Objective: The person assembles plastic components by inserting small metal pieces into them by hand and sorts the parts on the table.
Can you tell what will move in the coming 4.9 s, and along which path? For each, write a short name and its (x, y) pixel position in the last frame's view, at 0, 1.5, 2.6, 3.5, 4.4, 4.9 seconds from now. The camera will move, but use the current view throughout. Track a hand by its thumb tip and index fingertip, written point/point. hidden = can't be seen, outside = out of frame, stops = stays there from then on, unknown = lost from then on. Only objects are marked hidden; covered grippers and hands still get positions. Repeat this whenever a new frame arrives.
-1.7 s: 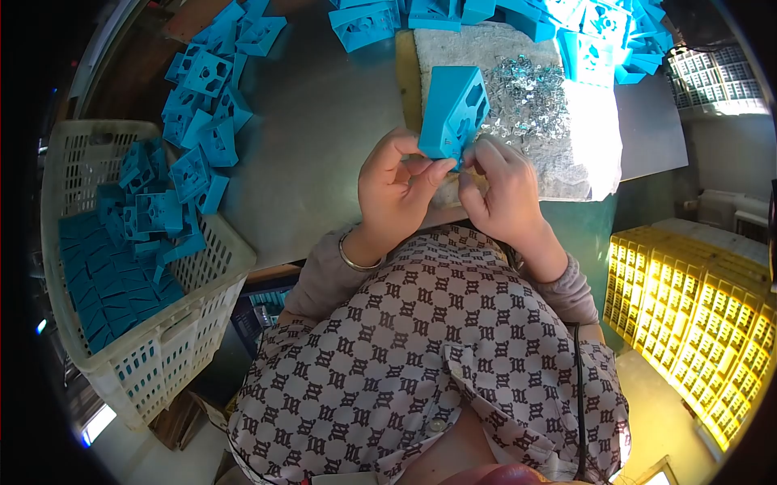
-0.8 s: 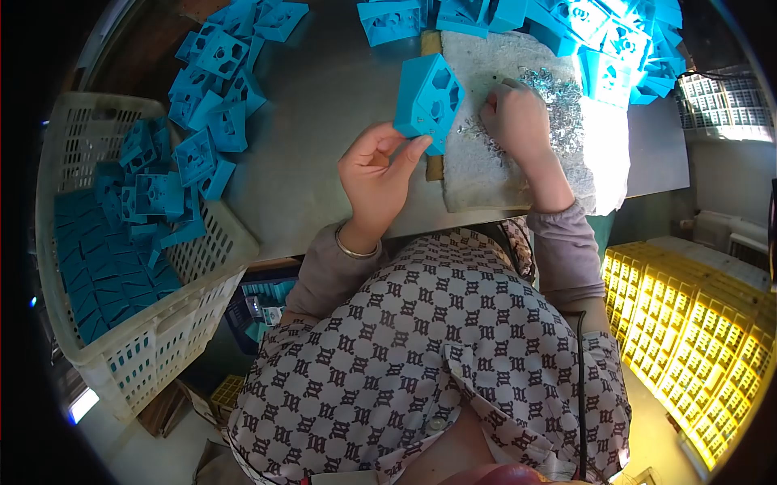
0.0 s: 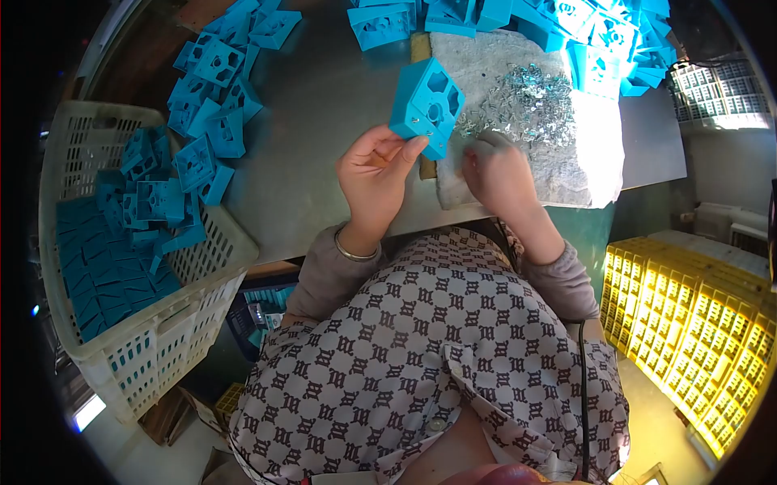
blue plastic housing: (426, 105) (464, 115) (427, 101) (422, 99) (449, 114) (462, 120)
left hand: (419, 144)/(409, 126) (462, 171)/(455, 155) (429, 151)/(421, 137) (412, 143)/(418, 133) (447, 170)/(447, 157) (455, 180)/(457, 164)
right hand: (471, 158)/(472, 155) (474, 168)/(483, 162) (487, 117)/(488, 115) (480, 157)/(484, 159) (461, 162)/(461, 152) (469, 166)/(476, 169)

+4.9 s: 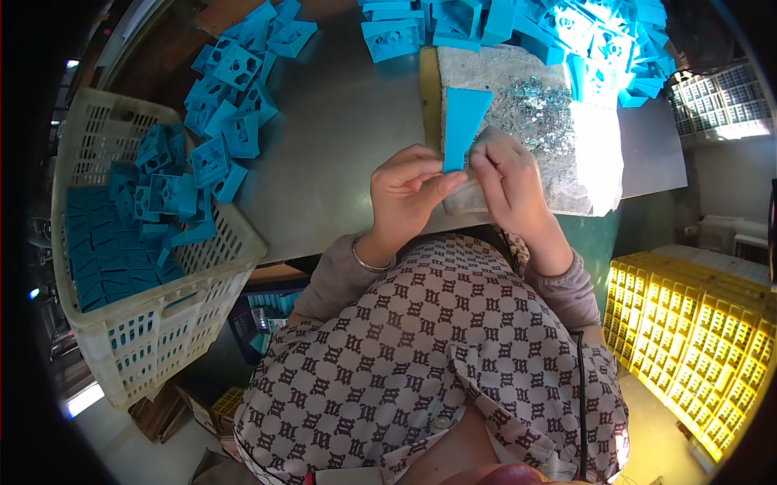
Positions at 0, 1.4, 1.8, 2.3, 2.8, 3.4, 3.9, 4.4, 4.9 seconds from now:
blue plastic housing: (464, 125) (472, 111) outside hidden hidden hidden hidden hidden hidden
blue plastic housing: (594, 81) (594, 81) (594, 81) (594, 81) (599, 85) (538, 116) (507, 97) (485, 69) (436, 89)
left hand: (457, 180)/(459, 165) (462, 160)/(462, 146) outside outside (586, 106)/(584, 100) (499, 143)/(513, 135) (491, 149)/(511, 134) (476, 118)/(488, 102) (433, 127)/(426, 118)
right hand: (470, 167)/(476, 171) (475, 169)/(482, 179) (471, 188)/(479, 194) (469, 189)/(480, 196) (471, 192)/(481, 195) (580, 122)/(583, 98) (533, 110)/(556, 81) (529, 74)/(531, 49) (501, 105)/(500, 100)

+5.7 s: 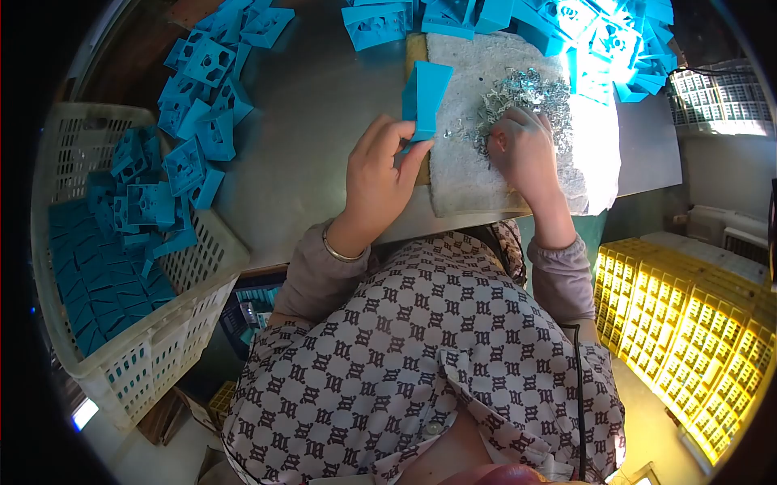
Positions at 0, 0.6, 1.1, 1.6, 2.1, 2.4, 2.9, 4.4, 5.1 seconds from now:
blue plastic housing: (426, 99) (439, 104) (460, 127) (469, 134) (473, 127) (474, 126) (451, 113) (451, 128) (475, 133)
left hand: (425, 142)/(418, 132) (435, 148)/(428, 136) (451, 156)/(442, 141) (459, 171)/(451, 151) (463, 177)/(451, 163) (464, 177)/(453, 163) (442, 162)/(439, 149) (444, 166)/(438, 149) (462, 181)/(458, 168)
right hand: (499, 138)/(497, 139) (505, 173)/(505, 174) (478, 175)/(480, 169) (475, 180)/(481, 173) (481, 183)/(490, 183) (472, 190)/(483, 194) (501, 116)/(500, 119) (480, 172)/(484, 172) (477, 177)/(485, 173)

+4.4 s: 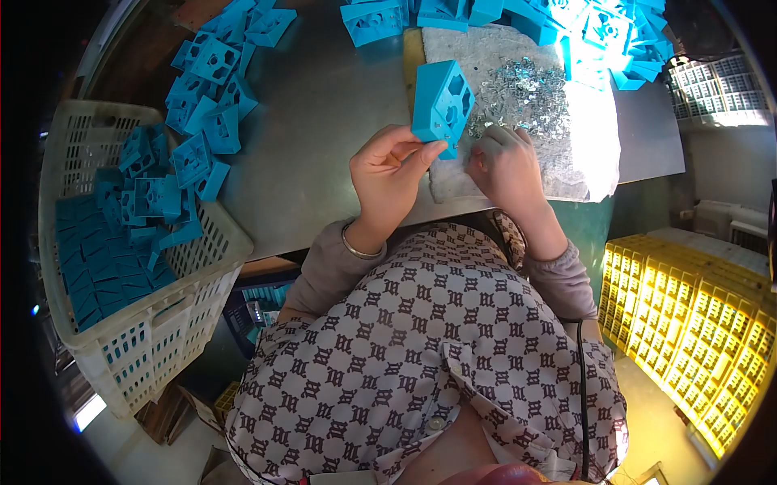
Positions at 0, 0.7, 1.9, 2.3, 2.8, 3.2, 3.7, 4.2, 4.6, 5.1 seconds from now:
blue plastic housing: (442, 105) (464, 111) (472, 110) (471, 108) (451, 99) (450, 103) (457, 108) (463, 113) (475, 121) (477, 121)
left hand: (438, 146)/(431, 129) (456, 160)/(451, 147) (463, 162)/(461, 149) (462, 157)/(460, 146) (445, 149)/(441, 132) (440, 150)/(436, 133) (431, 146)/(441, 136) (449, 153)/(455, 143) (462, 169)/(464, 157) (464, 172)/(467, 159)
right hand: (477, 156)/(481, 156) (471, 156)/(478, 151) (478, 161)/(486, 167) (482, 165)/(488, 167) (537, 118)/(534, 113) (532, 141)/(530, 137) (525, 159)/(526, 158) (518, 159)/(521, 160) (481, 165)/(489, 155) (476, 163)/(490, 159)

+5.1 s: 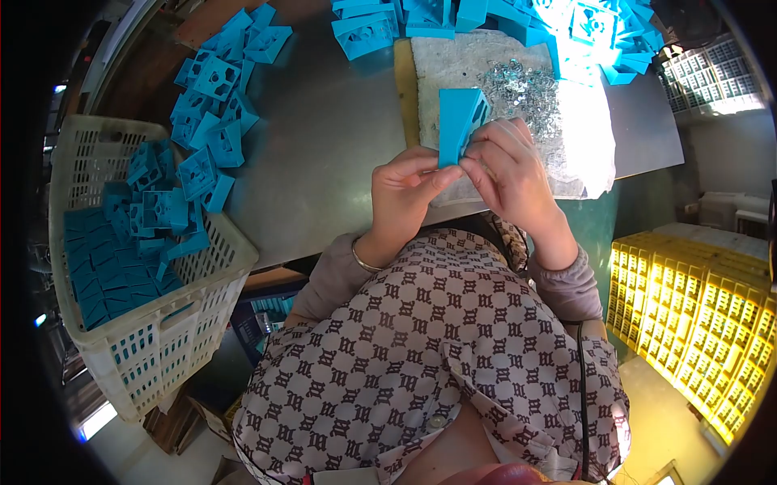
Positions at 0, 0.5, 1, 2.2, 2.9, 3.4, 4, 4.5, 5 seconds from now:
blue plastic housing: (461, 124) (465, 127) (463, 123) (460, 122) (456, 119) (457, 120) (449, 74) outside hidden
left hand: (453, 174)/(454, 162) (458, 178)/(460, 165) (457, 177)/(459, 159) (458, 177)/(459, 161) (454, 173)/(455, 157) (457, 177)/(454, 156) (450, 124)/(438, 93) outside outside
right hand: (462, 164)/(475, 160) (470, 178)/(475, 170) (465, 166)/(471, 166) (465, 171)/(468, 163) (459, 158)/(467, 154) (465, 163)/(467, 157) (478, 146)/(485, 141) (463, 170)/(467, 163) (464, 169)/(472, 164)

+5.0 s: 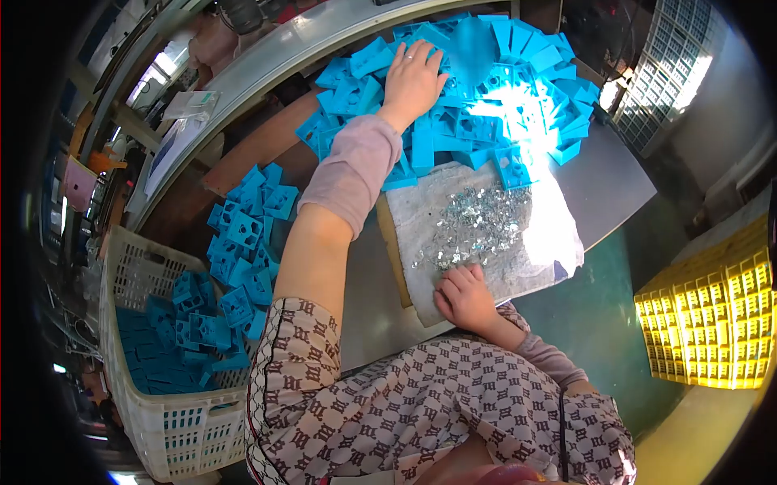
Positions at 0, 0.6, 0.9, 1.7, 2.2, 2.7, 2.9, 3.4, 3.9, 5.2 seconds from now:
blue plastic housing: (518, 166) (522, 167) (478, 199) (426, 218) (375, 228) (374, 246) (377, 247) (387, 250) (399, 257) (409, 257)
left hand: (445, 74)/(444, 54) (508, 188)/(506, 185) (460, 236)/(461, 227) (418, 271)/(422, 256) (381, 264)/(370, 259) (376, 277)/(369, 273) (380, 278)/(372, 274) (390, 281)/(382, 275) (397, 288)/(387, 277) (411, 298)/(398, 290)
right hand: (438, 293)/(442, 287) (441, 294)/(444, 287) (516, 236)/(502, 232) (437, 232)/(455, 193) (443, 248)/(441, 246) (434, 256)/(434, 255) (433, 276)/(436, 278) (429, 278)/(430, 280) (417, 290)/(415, 285) (427, 297)/(431, 294)

